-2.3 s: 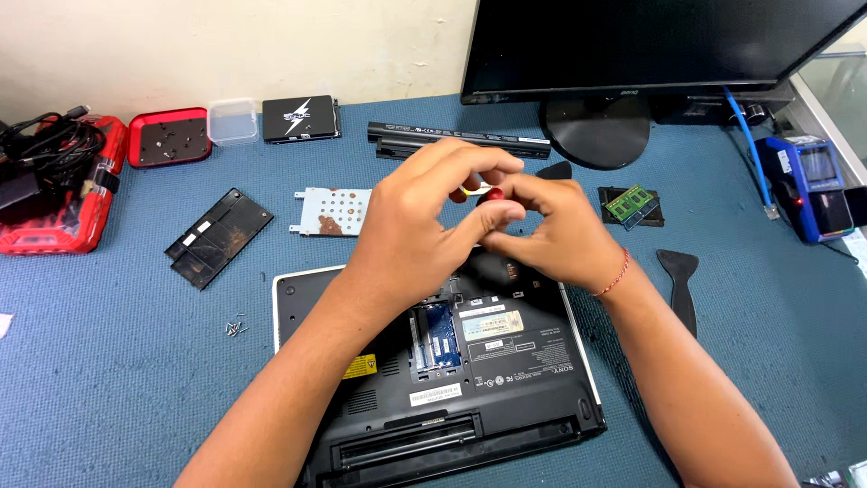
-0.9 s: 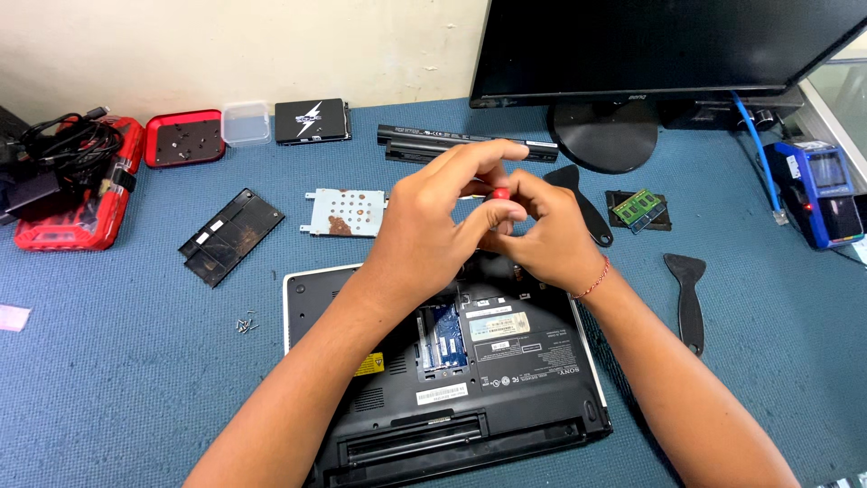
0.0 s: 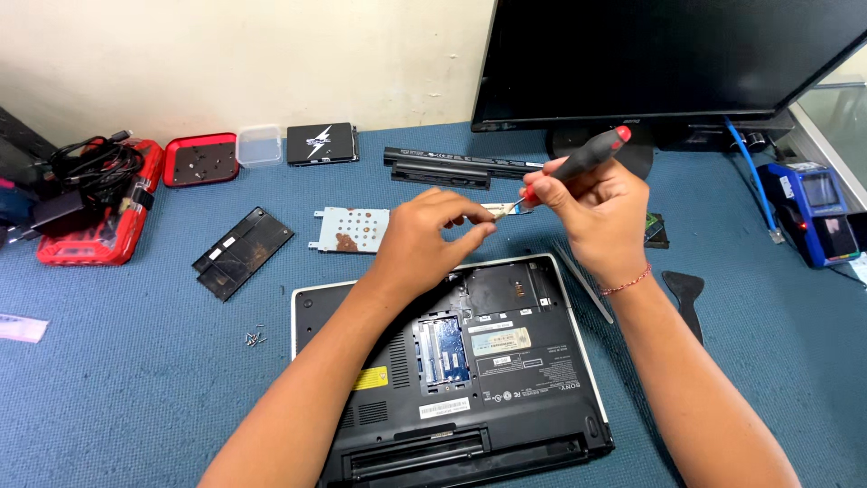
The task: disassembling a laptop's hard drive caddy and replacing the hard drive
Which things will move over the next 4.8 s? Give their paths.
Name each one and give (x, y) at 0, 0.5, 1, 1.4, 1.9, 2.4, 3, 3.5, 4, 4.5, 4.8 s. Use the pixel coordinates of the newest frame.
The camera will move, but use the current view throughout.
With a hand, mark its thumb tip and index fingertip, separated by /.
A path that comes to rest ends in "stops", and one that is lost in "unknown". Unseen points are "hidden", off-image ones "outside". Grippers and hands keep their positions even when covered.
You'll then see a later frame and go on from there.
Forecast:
red and black screwdriver: (566, 169) (558, 176) (592, 182) (583, 191) (584, 191) (584, 190) (521, 258) (502, 269) (500, 274) (504, 281) (508, 265)
tiny screw: hidden hidden (476, 209) (477, 212) (477, 210) (479, 213) (472, 310) (470, 312) hidden hidden hidden
left hand: (488, 227)/(489, 219) (474, 221)/(474, 220) (471, 211)/(470, 212) (474, 213)/(472, 213) (471, 211)/(473, 212) (475, 215)/(479, 214) (439, 191)/(457, 184) (445, 198)/(462, 189) (451, 198)/(465, 188) (542, 279)/(542, 262) (527, 272)/(531, 239)
right hand: (533, 179)/(544, 164) (531, 183)/(542, 166) (562, 184)/(574, 166) (546, 197)/(564, 178) (545, 199)/(568, 179) (554, 196)/(572, 179) (491, 275)/(507, 255) (477, 289)/(486, 272) (475, 294)/(483, 278) (466, 321)/(487, 282) (493, 298)/(502, 284)

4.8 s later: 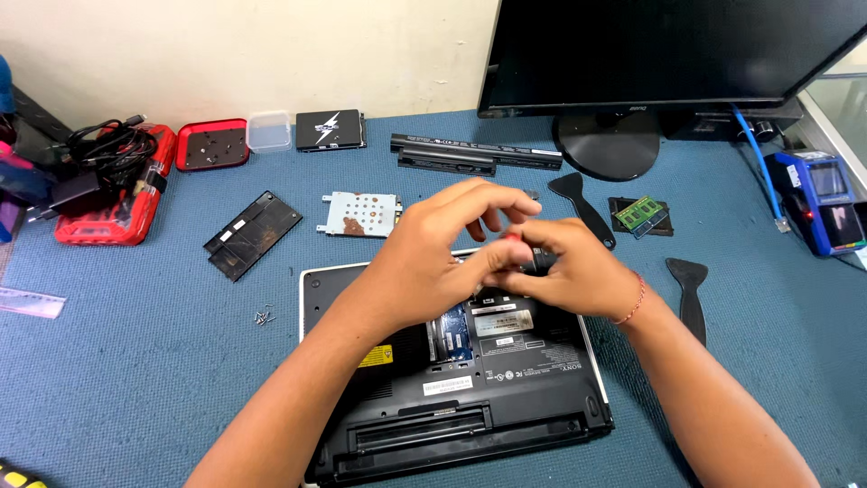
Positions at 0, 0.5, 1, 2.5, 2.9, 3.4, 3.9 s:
red and black screwdriver: (511, 244) (498, 256) (511, 248) (498, 268) (545, 205) (564, 216) (512, 240)
hard drive in rusty perforated metal caddy: (360, 214) (360, 214) (360, 214) (360, 214) (365, 216) (458, 217) (503, 262)
left hand: (528, 247)/(532, 214) (499, 232)/(524, 208) (514, 245)/(520, 234) (427, 177)/(437, 150) (366, 244)/(369, 182) (470, 261)/(469, 174) (474, 307)/(489, 218)
right hand: (496, 279)/(504, 264) (484, 281)/(480, 270) (483, 286)/(471, 259) (479, 294)/(471, 285) (519, 230)/(517, 205) (529, 256)/(531, 215) (518, 296)/(521, 251)

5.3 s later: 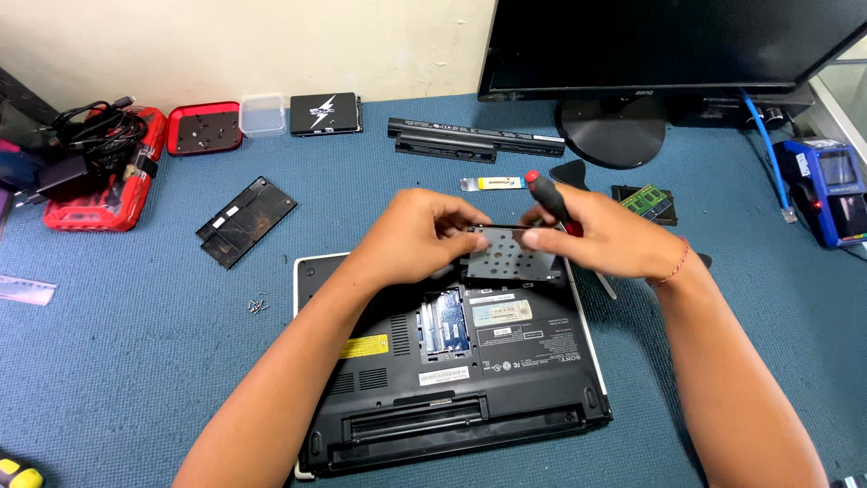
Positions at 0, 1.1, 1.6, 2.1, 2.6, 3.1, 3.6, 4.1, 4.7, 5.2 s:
red and black screwdriver: (554, 203) (504, 248) (529, 220) (540, 215) (552, 214) (539, 245) (536, 237) (548, 221) (553, 206) (554, 207)
left hand: (482, 246)/(486, 227) (465, 208)/(466, 196) (473, 239)/(479, 221) (464, 275)/(470, 247) (447, 264)/(469, 252) (444, 271)/(460, 241) (442, 268)/(453, 233) (459, 290)/(457, 245) (462, 290)/(463, 242) (475, 293)/(470, 240)
right hand: (522, 235)/(537, 227) (515, 287)/(508, 239) (548, 250)/(537, 221) (547, 263)/(548, 232) (532, 264)/(545, 234) (540, 290)/(539, 256) (527, 293)/(538, 251) (542, 260)/(552, 237) (559, 231)/(559, 225) (550, 227)/(553, 225)

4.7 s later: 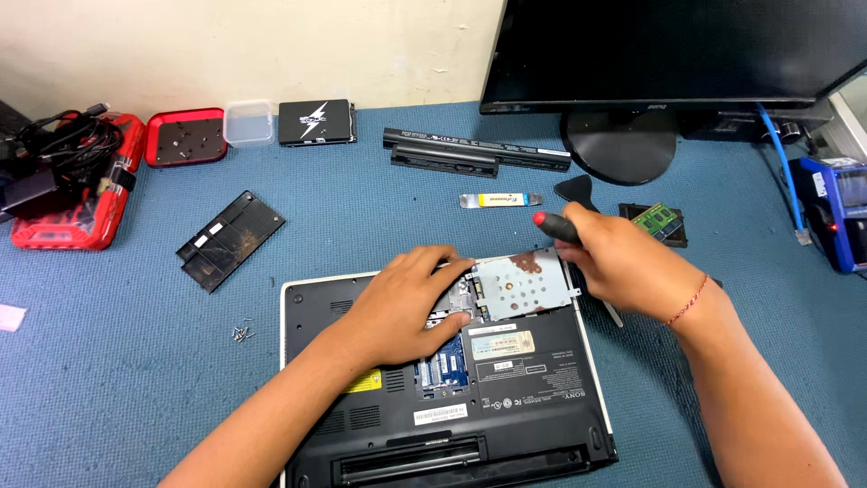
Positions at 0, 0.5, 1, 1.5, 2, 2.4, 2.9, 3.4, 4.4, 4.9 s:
red and black screwdriver: (561, 229) (562, 232) (573, 225) (577, 222) (574, 225) (569, 223) (562, 236) (555, 251) (585, 253) (592, 269)
hard drive in rusty perforated metal caddy: (522, 285) (518, 285) (507, 289) (508, 288) (507, 288) (506, 289) (500, 291) (501, 290) (534, 303) (532, 302)
left hand: (463, 321)/(464, 268) (476, 325)/(472, 266) (471, 324)/(473, 260) (474, 330)/(475, 257) (474, 330)/(475, 256) (474, 330)/(474, 259) (473, 330)/(474, 257) (472, 331)/(474, 260) (534, 374)/(539, 295) (533, 378)/(546, 297)
right hand: (567, 256)/(567, 249) (557, 253)/(560, 250) (553, 257)/(557, 246) (553, 257)/(560, 246) (550, 258)/(559, 248) (549, 261)/(559, 251) (540, 268)/(561, 259) (550, 306)/(560, 271) (545, 314)/(564, 261) (553, 360)/(577, 288)

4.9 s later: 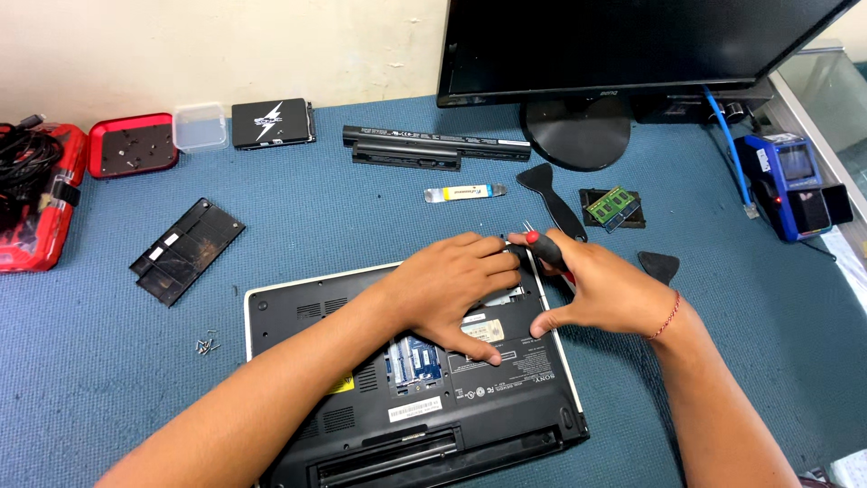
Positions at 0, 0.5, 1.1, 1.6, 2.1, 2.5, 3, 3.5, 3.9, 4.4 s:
red and black screwdriver: (551, 255) (561, 219) (418, 167) (439, 163) (445, 161) (445, 160) (446, 161) (488, 163) (512, 256) (511, 242)
hard drive in rusty perforated metal caddy: (496, 291) (468, 283) stops
tiny screw: hidden hidden (365, 197) (354, 215) (355, 207) (355, 206) (358, 204) (402, 220) (444, 304) (432, 280)
left hand: (501, 366)/(510, 285) (446, 325)/(445, 270) (464, 336)/(453, 274) (359, 229)/(358, 203) (365, 220)/(359, 207) (356, 212)/(357, 207) (355, 208)/(355, 203) (390, 250)/(384, 206) (403, 296)/(431, 284) (384, 273)/(418, 251)
right hand: (520, 346)/(539, 274) (551, 234)/(539, 232) (407, 173)/(413, 156) (436, 158)/(437, 147) (445, 155)/(445, 140) (447, 155)/(447, 140) (449, 155)/(449, 141) (491, 156)/(485, 138) (502, 271)/(512, 232) (506, 255)/(519, 219)

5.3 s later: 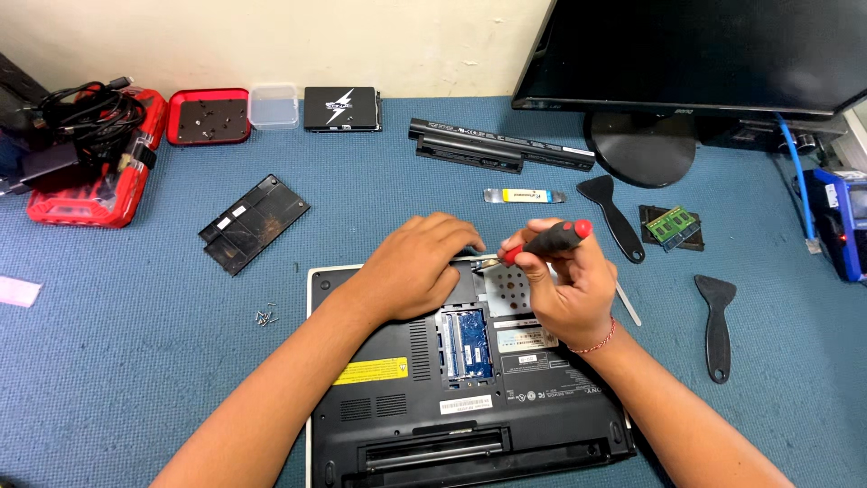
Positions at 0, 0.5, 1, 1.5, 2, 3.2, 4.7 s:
red and black screwdriver: (535, 245) (529, 227) (523, 216) (513, 213) (510, 214) (500, 238) hidden
left hand: (444, 269)/(478, 247) (550, 284)/(541, 212) (528, 219)/(535, 202) (530, 215)/(538, 198) (530, 220)/(539, 196) (520, 230)/(524, 199) (556, 211)/(568, 214)
right hand: (521, 254)/(535, 227) (517, 252)/(515, 232) (508, 261)/(484, 221) (488, 254)/(509, 214) (487, 253)/(498, 218) (471, 259)/(491, 223) (429, 253)/(452, 246)

